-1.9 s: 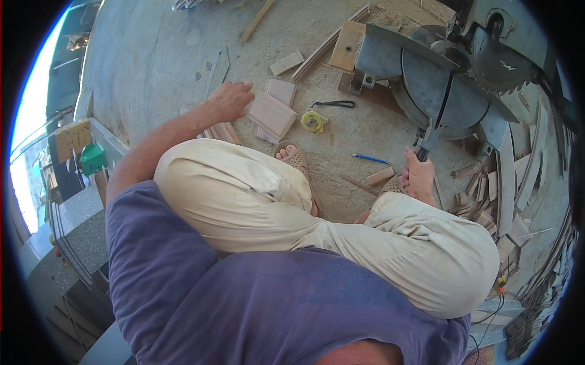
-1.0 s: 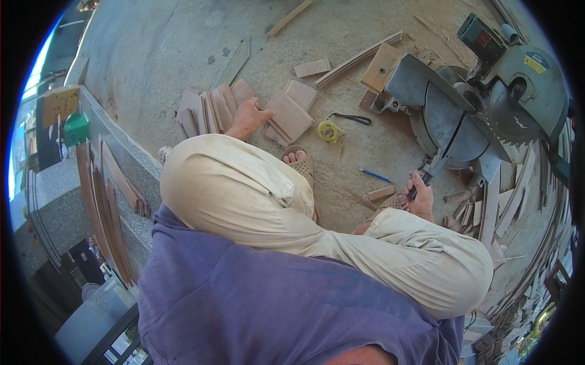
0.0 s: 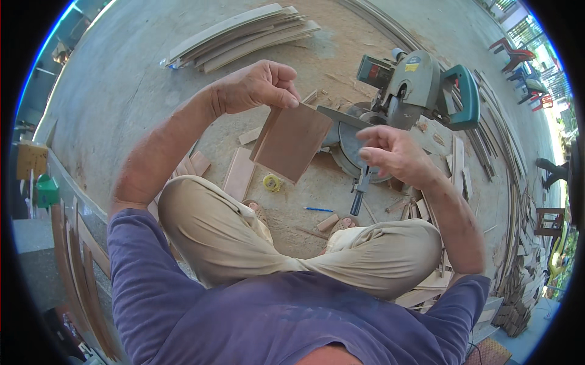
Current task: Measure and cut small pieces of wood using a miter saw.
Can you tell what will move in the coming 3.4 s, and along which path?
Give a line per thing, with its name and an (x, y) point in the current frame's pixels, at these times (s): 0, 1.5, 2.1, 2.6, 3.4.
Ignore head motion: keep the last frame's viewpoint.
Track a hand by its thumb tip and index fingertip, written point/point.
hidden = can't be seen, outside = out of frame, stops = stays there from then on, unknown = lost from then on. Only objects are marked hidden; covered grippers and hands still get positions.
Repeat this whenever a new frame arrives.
grooved wooden block: (292, 141) (337, 104) (358, 107) (339, 111) (359, 171)
left hand: (294, 103)/(286, 92) (303, 124)/(299, 99) (332, 148)/(325, 115) (305, 131)/(305, 108) (357, 179)/(346, 171)
right hand: (365, 151)/(362, 144) (364, 129)/(358, 114) (359, 128)/(357, 115) (381, 139)/(376, 133) (364, 176)/(359, 176)

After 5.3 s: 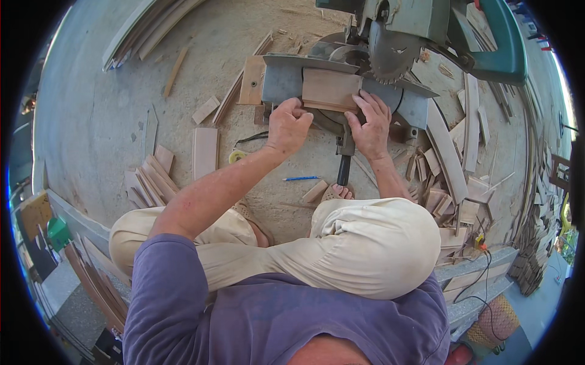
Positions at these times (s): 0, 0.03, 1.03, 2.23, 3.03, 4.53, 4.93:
grooved wooden block: (331, 89) (330, 90) (247, 119) stops
small flat wooden piece: hidden hidden hidden (366, 315) (357, 299) (284, 99) (331, 119)
blue pencil: (301, 178) (301, 178) (305, 192) (372, 190) (367, 314) (328, 123) (363, 119)
left hand: (308, 116)/(300, 114) (308, 119)/(300, 117) (148, 148)/(143, 143) (147, 116)/(153, 115) (217, 152)/(217, 148) (272, 90)/(281, 88) (320, 114)/(323, 110)
right hand: (349, 115)/(356, 97) (349, 115)/(355, 97) (314, 182)/(312, 180) (361, 189)/(360, 183) (341, 298)/(361, 305) (311, 139)/(315, 124) (342, 130)/(343, 123)

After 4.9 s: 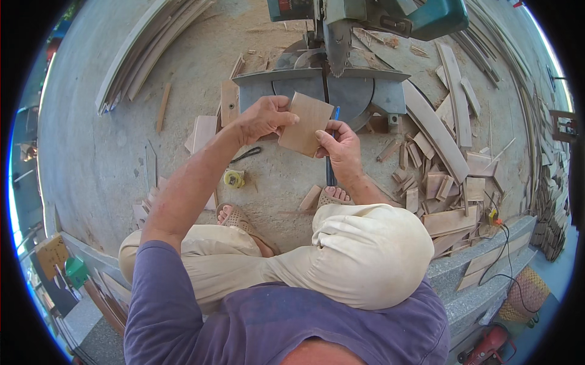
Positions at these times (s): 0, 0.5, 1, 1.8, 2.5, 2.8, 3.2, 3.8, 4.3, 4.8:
small flat wooden piece: (305, 124) (286, 104) (285, 95) (285, 96) (303, 93) (304, 93) (307, 93) stops
blue pencil: (336, 117) (378, 161) (359, 160) (347, 146) (353, 161) stops
miter saw with teal handle: (334, 53) (334, 53) (334, 53) (333, 67) (337, 61) (339, 66) (341, 78) (334, 87) stops
left hand: (295, 122)/(299, 117) (273, 102)/(271, 102) (261, 90)/(254, 93) (265, 116)/(252, 110) (299, 112)/(290, 109) (297, 111)/(286, 104) (302, 109)/(290, 104) (303, 109)/(296, 101) stops
right hand: (319, 132)/(320, 126) (361, 168)/(362, 161) (337, 168)/(340, 167) (331, 162)/(334, 162) (374, 133)/(374, 132) unknown

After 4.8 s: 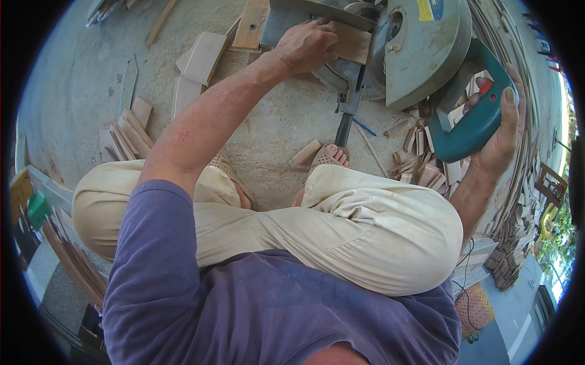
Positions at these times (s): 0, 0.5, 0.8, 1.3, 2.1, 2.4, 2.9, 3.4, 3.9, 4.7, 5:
small flat wooden piece: (348, 43) (349, 43) (350, 43) (351, 43) (340, 40) (340, 40) (340, 47) (338, 46) (338, 46) (328, 95) (339, 85)
blue pencil: (365, 127) (365, 127) (365, 127) (365, 127) (365, 127) (365, 127) (352, 124) (327, 151) (278, 120) (285, 129) (285, 129)
miter saw with teal handle: (399, 47) (398, 47) (400, 43) (396, 51) (407, 22) (403, 18) stops
left hand: (332, 56)/(328, 44) (334, 53)/(330, 45) (334, 51)/(331, 43) (333, 52)/(331, 43) (274, 42)/(264, 34) (298, 64)/(298, 50) (315, 69)/(315, 54) (168, 90)/(168, 83) (310, 69)/(309, 47) (214, 73)/(198, 55) (201, 74)/(197, 64)
right hand: (508, 91)/(502, 66) (503, 94)/(499, 69) (513, 86)/(505, 60) (498, 100)/(498, 74) unknown

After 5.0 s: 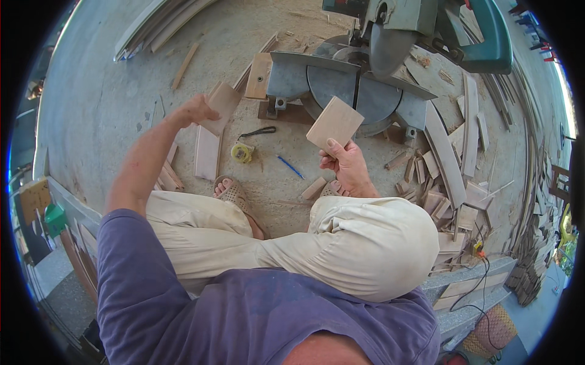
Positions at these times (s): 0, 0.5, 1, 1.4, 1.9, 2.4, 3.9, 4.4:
grooved wooden block: (221, 108) (293, 115) (327, 100) (325, 97) (320, 100) (304, 134) (307, 140) (303, 149)
small flat wooden piece: (335, 126) (354, 139) (333, 167) (267, 163) (262, 177) (252, 175) (265, 162) (265, 162)
left hand: (220, 120)/(216, 110) (284, 121)/(282, 111) (323, 150)/(326, 154) (262, 152)/(267, 150) (260, 169)/(261, 166) (251, 169)/(250, 164) (288, 172)/(284, 159) (289, 153)/(292, 148)
right hand: (331, 139)/(328, 139) (350, 153)/(344, 143) (329, 161)/(324, 150) (325, 136)/(322, 115) (322, 124)/(321, 107) (320, 127)/(327, 111) (302, 149)/(293, 137) (309, 149)/(304, 137)

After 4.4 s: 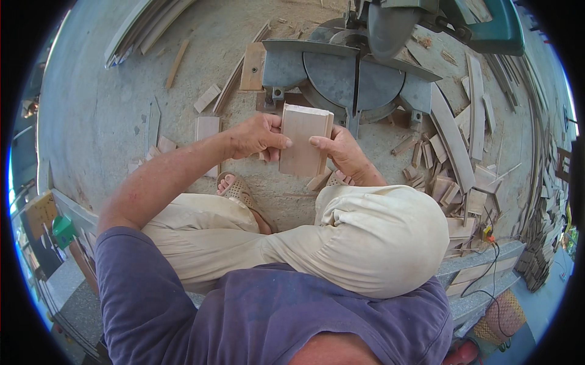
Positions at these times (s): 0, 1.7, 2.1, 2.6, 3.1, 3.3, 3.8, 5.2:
grooved wooden block: (304, 141) (328, 130) (372, 120) (333, 136) (336, 137) (333, 137) (330, 122) (326, 74)
left hand: (291, 145)/(293, 139) (298, 134)/(301, 130) (353, 152)/(355, 136) (323, 147)/(318, 143) (326, 140)/(329, 130) (325, 140)/(328, 128) (323, 122)/(328, 113) (263, 134)/(254, 129)
right hand: (311, 140)/(305, 127) (350, 147)/(345, 135) (375, 148)/(363, 121) (349, 160)/(334, 144) (338, 165)/(328, 159) (336, 164)/(327, 158) (346, 139)/(340, 137) (338, 96)/(350, 79)

